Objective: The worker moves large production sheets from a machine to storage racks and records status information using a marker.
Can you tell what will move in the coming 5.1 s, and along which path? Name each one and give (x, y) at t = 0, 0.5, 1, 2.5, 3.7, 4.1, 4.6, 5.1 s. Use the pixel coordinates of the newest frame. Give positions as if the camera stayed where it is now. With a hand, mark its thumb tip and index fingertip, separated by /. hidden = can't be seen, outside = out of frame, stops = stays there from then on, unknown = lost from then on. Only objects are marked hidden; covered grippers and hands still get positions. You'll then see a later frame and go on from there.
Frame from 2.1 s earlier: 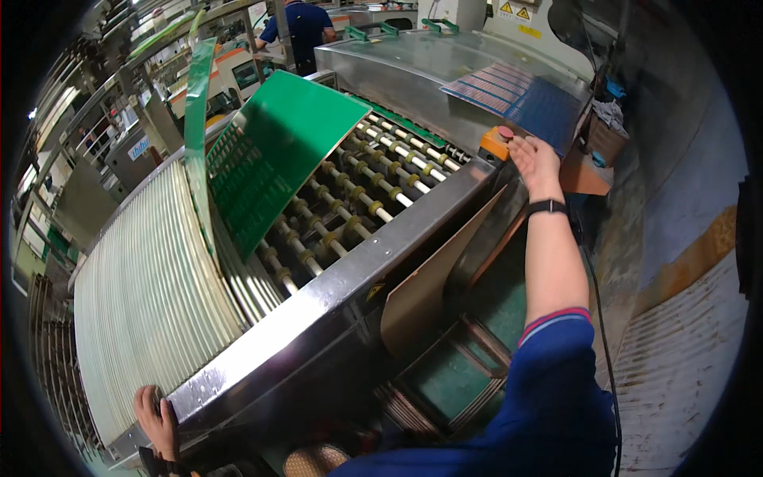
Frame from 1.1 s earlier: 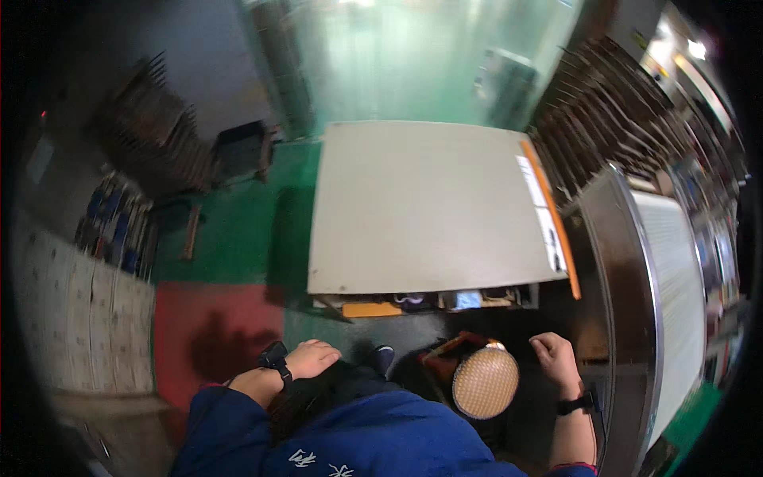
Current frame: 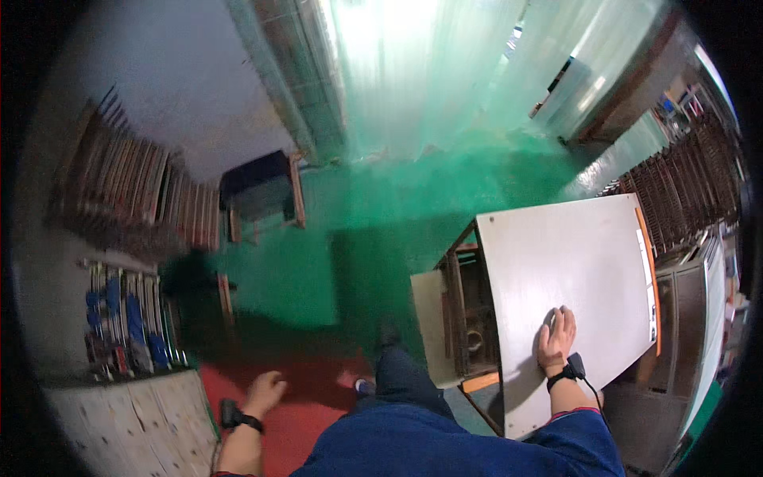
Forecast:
wide plastic strip curtain: (465, 72) (465, 72) (438, 18) hidden hidden hidden hidden hidden
left hand: (287, 385)/(282, 375) (344, 198)/(347, 192) (425, 38)/(428, 37) (438, 5)/(432, 8) outside outside outside outside
right hand: (547, 329)/(558, 310) (533, 157)/(536, 158) (448, 12)/(442, 9) (514, 0)/(515, 2) outside (577, 15)/(580, 17) outside (571, 14)/(572, 16)

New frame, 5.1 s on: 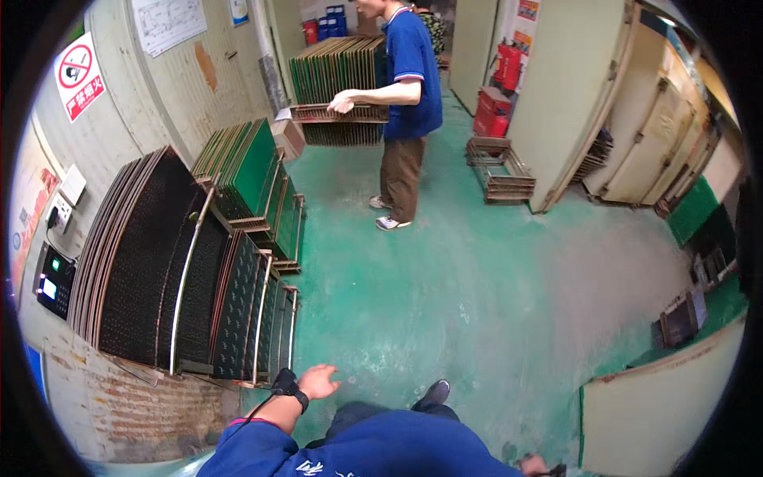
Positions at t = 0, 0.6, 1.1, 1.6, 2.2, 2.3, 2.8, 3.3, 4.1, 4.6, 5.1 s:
left hand: (340, 385)/(337, 371) (394, 267)/(388, 264) (449, 190)/(441, 191) (440, 196)/(430, 201) (433, 182)/(425, 185) (429, 174)/(422, 179) (470, 120)/(466, 124) (442, 143)/(436, 145) (440, 162)/(432, 168) (438, 167)/(430, 174) (448, 174)/(438, 181)
right hand: (520, 458)/(526, 453) (543, 264)/(544, 262) (566, 233)/(567, 238) (513, 142)/(509, 139) (513, 141)/(513, 144) (522, 147)/(521, 149) (552, 205)/(553, 212) (538, 157)/(539, 161) (512, 137)/(511, 140) (493, 130)/(491, 132) (485, 126)/(482, 127)

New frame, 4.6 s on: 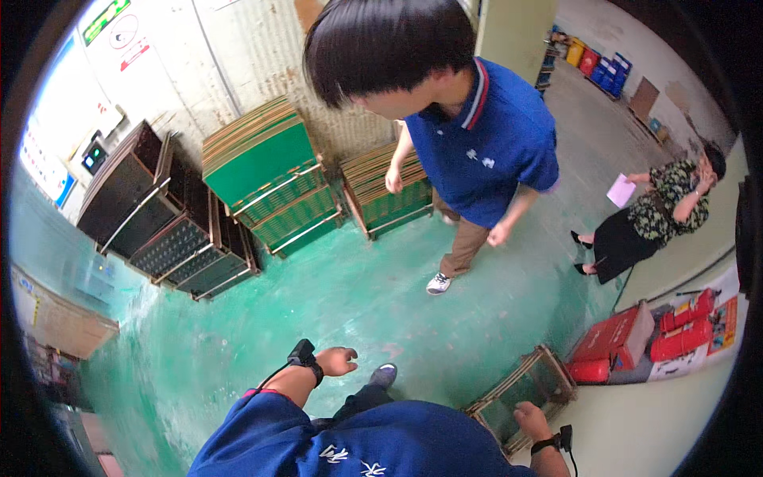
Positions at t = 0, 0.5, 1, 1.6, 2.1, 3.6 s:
left hand: (356, 366)/(355, 357) (350, 382)/(346, 371) (367, 433)/(360, 421) (341, 437)/(334, 427) (327, 425)/(321, 414) outside
right hand: (515, 413)/(518, 407) (522, 397)/(523, 389) (527, 406)/(527, 401) (499, 395)/(500, 387) (497, 417)/(499, 411) (447, 419)/(442, 412)

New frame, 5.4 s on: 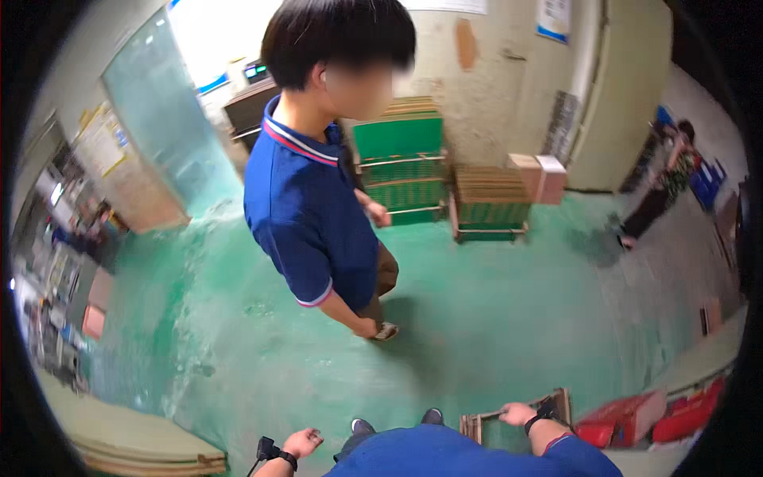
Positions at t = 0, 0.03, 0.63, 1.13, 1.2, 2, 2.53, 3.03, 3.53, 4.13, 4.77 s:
stack of empty metal racks: (515, 423) (515, 423) (515, 423) (515, 423) (515, 423) (518, 438) (507, 411) (485, 406) (415, 402) (382, 371) (344, 355)
left hand: (324, 441)/(318, 434) (327, 436)/(321, 429) (345, 345)/(347, 341) (414, 317)/(412, 312) (430, 319)/(427, 314) (459, 315)/(452, 312) (481, 309)/(474, 307) (487, 290)/(487, 291) (483, 296)/(486, 300) (523, 348)/(526, 353) (464, 440)/(464, 444)
right hand: (497, 417)/(499, 412) (501, 417)/(503, 412) (489, 417)/(493, 412) (482, 428)/(482, 432) (488, 423)/(486, 429) (516, 413)/(506, 407) (502, 415)/(498, 414) (445, 410)/(437, 406) (366, 380)/(363, 365) (393, 330)/(407, 315) (365, 319)/(378, 319)

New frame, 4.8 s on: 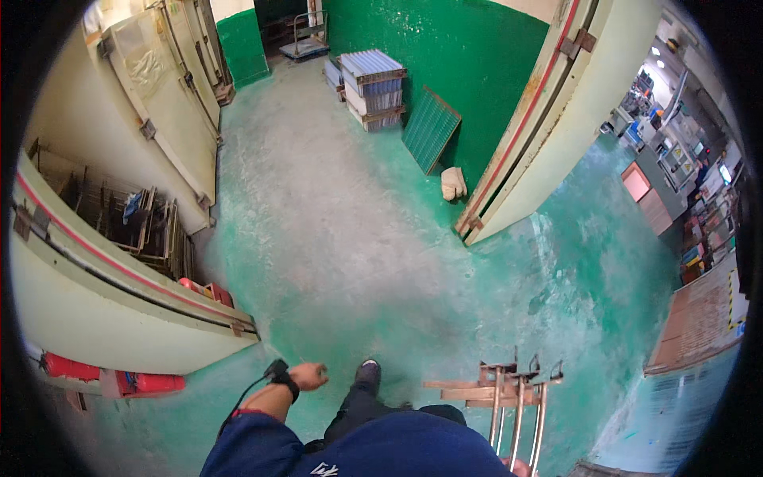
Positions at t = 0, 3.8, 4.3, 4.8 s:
left hand: (327, 379)/(323, 371) (708, 366)/(708, 365) (715, 366)/(714, 365) (714, 349)/(713, 346)

